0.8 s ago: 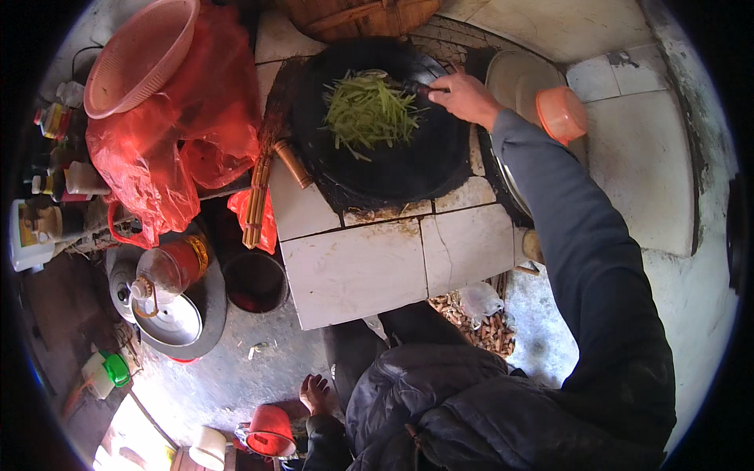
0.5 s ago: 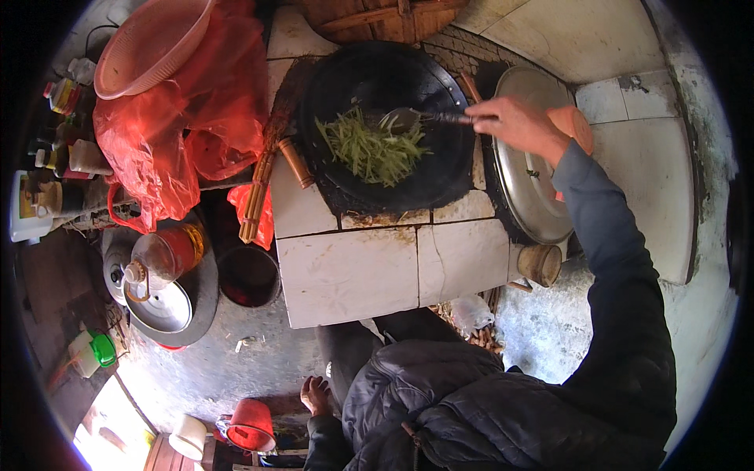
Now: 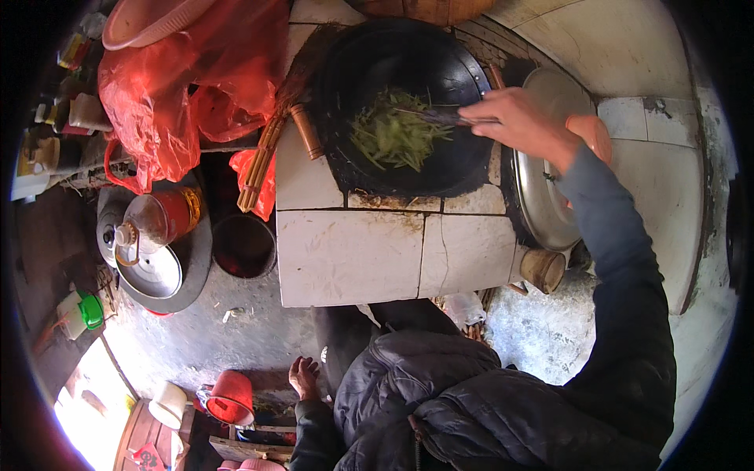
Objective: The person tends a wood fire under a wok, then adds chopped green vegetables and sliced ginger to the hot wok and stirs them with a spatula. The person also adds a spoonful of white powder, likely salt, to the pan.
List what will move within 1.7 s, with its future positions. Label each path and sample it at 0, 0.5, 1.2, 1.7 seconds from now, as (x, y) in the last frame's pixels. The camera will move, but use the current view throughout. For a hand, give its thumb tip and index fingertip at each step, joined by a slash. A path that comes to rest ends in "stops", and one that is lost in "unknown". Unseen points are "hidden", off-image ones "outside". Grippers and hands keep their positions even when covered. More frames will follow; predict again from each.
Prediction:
metal spatula with dark handle: (434, 115) (434, 113) (445, 69) (426, 134)
chopped green vegetables: (395, 133) (389, 87) (392, 122) (393, 134)
right hand: (478, 128)/(466, 109) (472, 131)/(471, 122) (495, 88)/(493, 75) (490, 159)/(480, 140)

